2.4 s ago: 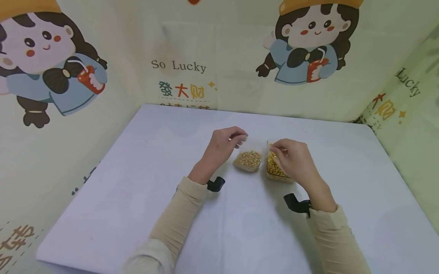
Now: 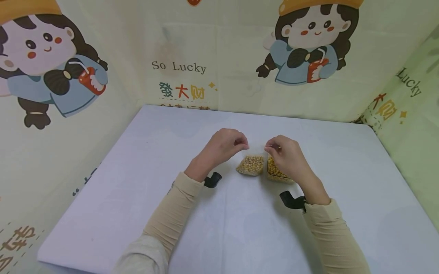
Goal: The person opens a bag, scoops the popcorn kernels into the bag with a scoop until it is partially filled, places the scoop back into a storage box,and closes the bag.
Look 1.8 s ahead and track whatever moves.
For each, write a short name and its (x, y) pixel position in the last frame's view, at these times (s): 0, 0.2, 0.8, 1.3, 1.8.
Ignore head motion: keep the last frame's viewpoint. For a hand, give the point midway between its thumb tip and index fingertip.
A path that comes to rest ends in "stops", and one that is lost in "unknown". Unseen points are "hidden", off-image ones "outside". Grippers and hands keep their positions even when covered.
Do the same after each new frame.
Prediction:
right hand: (267, 149) (266, 148) (261, 149) (257, 150) (266, 148)

